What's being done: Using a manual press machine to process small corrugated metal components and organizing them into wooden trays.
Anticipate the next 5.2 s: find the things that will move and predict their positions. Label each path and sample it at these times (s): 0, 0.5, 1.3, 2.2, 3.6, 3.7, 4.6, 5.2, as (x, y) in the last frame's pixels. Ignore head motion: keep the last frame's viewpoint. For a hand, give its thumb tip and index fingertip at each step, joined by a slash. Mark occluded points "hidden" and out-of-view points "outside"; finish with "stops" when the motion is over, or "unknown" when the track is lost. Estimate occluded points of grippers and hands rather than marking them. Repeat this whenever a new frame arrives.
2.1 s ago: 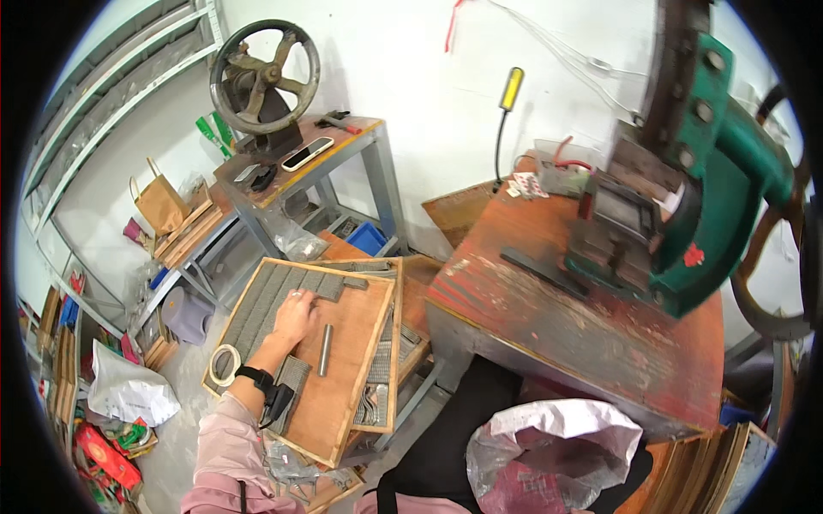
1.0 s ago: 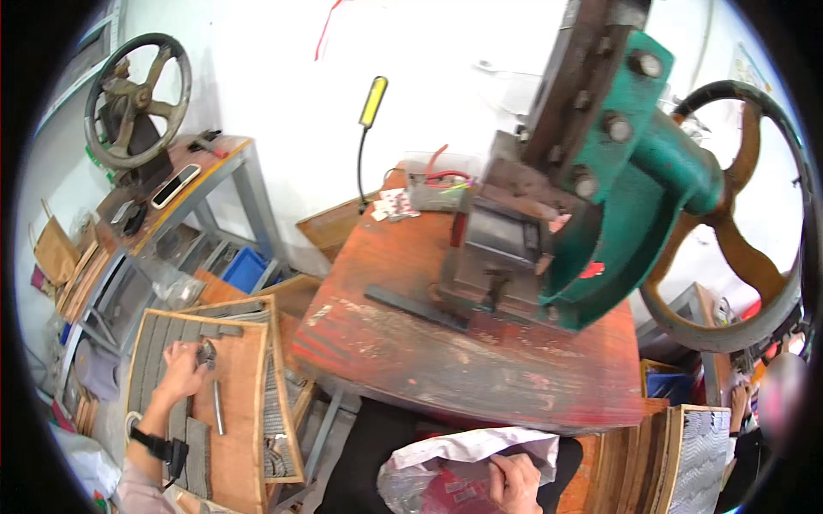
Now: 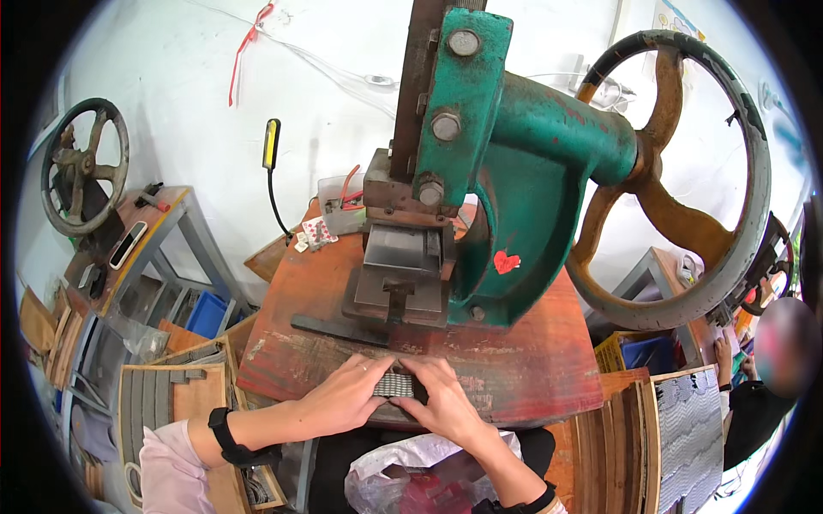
stack of corrugated metal pieces: (395, 384) (405, 245) (406, 236) stops
flat dark metal bar: (339, 332) (339, 332) (349, 315) (390, 244) (387, 245) (381, 246) (385, 243) (388, 244)
left hand: (382, 399)/(390, 360) (395, 256)/(356, 190) (325, 326)/(332, 300) (391, 252)/(381, 227) (399, 248)/(394, 248) (396, 248)/(392, 248) (396, 246)/(392, 247) (402, 250)/(385, 240)
right hand: (399, 400)/(405, 358) (411, 263)/(460, 221) (429, 241)/(462, 203) (633, 298)/(662, 243) (663, 288)/(695, 283) (684, 256)/(700, 250) (746, 108)/(747, 137) (732, 215)/(734, 223)

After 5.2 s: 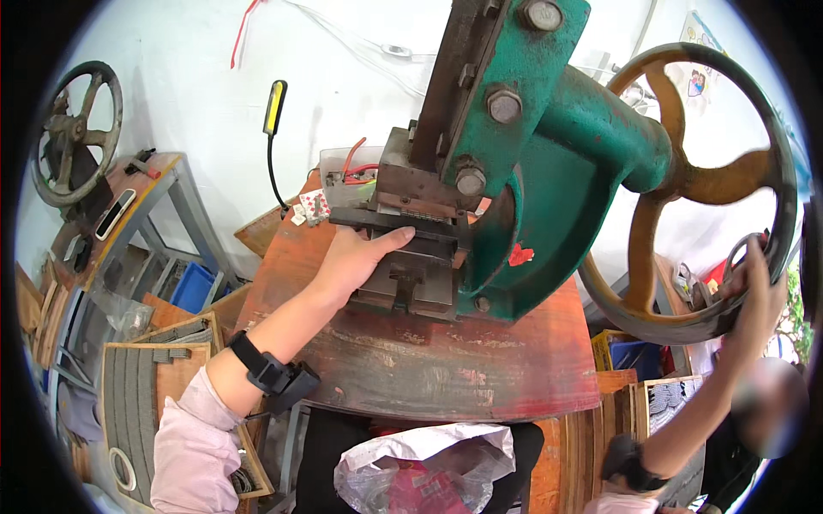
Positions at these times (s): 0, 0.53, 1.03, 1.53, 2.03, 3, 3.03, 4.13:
stack of corrugated metal pieces: (418, 211) (418, 211) (412, 213) (405, 218) (358, 433) (365, 370) (364, 367) (359, 363)
flat dark metal bar: (392, 224) (338, 277) (319, 321) stops
steel cylindrical rod: (179, 434) (179, 434) (179, 434) (179, 434) (179, 434) (179, 434) (179, 434) (188, 418)
large press handwheel with ochre spokes: (684, 189) (668, 184) (666, 182) (681, 189) (662, 187) stops
left hand: (407, 231)/(388, 219) (341, 290)/(324, 265) (401, 231)/(392, 202) (406, 232)/(381, 205) (361, 431)/(336, 420) (363, 372)/(357, 335) (368, 374)/(368, 342) (372, 379)/(368, 344)
right hand: (742, 234)/(741, 242) (734, 110)/(755, 102) (729, 107)/(750, 106) unknown

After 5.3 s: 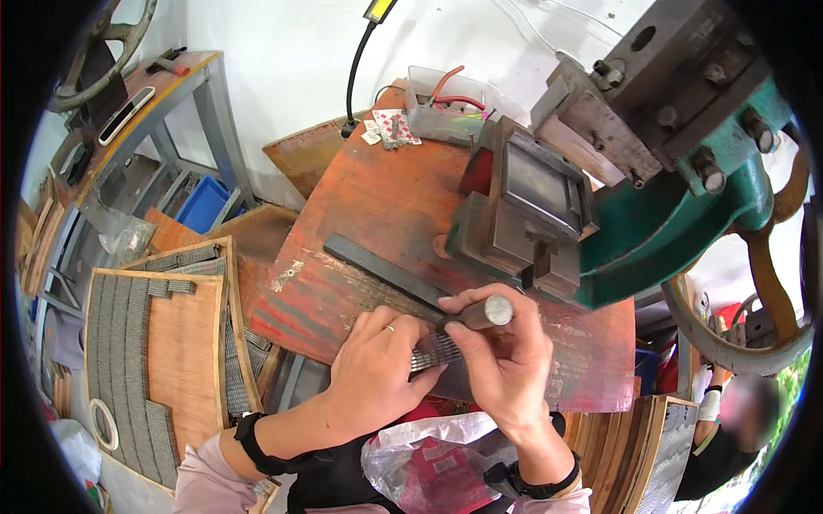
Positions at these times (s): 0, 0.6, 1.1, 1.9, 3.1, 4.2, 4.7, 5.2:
stack of corrugated metal pieces: (435, 351) (437, 349) (439, 348) (441, 349) (412, 355) outside outside outside
steel cylindrical rod: (473, 316) (482, 324) (482, 338) (520, 370) (486, 300) stops
left hand: (434, 365)/(421, 336) (436, 368)/(427, 341) (435, 367)/(427, 340) (436, 365)/(427, 339) (408, 372)/(403, 284) unknown
right hand: (451, 329)/(469, 291) (469, 338)/(493, 302) (467, 347)/(485, 315) (475, 364)/(493, 339) (430, 373)/(421, 326) outside outside outside

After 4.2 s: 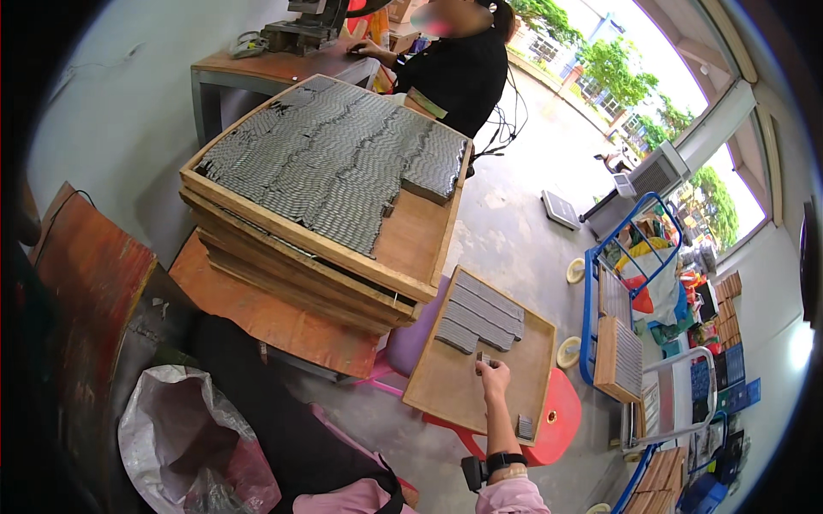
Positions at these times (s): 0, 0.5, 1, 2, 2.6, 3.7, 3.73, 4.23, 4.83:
stack of corrugated metal pieces: (485, 360) (479, 353) (471, 348) hidden hidden hidden hidden hidden hidden
right hand: (475, 363)/(483, 362) (473, 352)/(487, 348) (459, 350)/(476, 338) (185, 489)/(176, 498) (173, 491)/(163, 500) unknown

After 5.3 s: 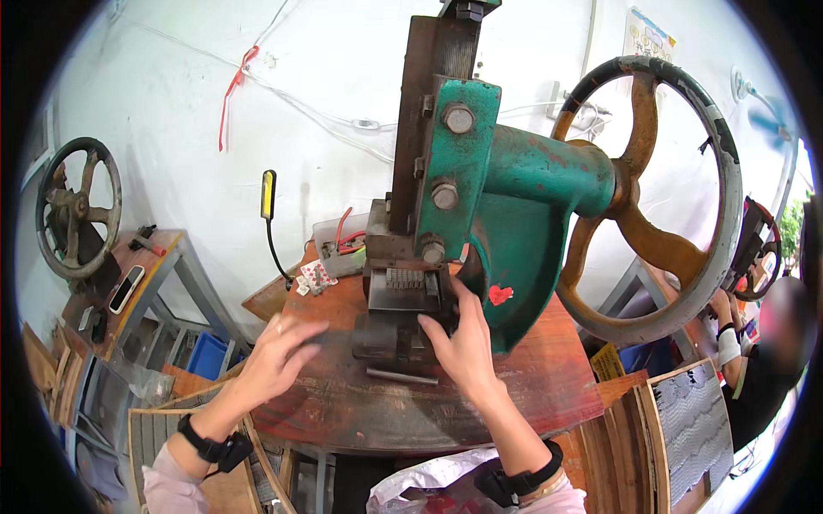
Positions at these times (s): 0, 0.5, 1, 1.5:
flat dark metal bar: (350, 339) (383, 286) (387, 287) (394, 288)
left hand: (320, 356)/(324, 332) (373, 292)/(354, 271) (385, 291)/(375, 268) (383, 293)/(375, 270)
right hand: (425, 321)/(455, 279) (516, 367)/(536, 333) (547, 373)/(560, 346) (699, 206)/(723, 176)

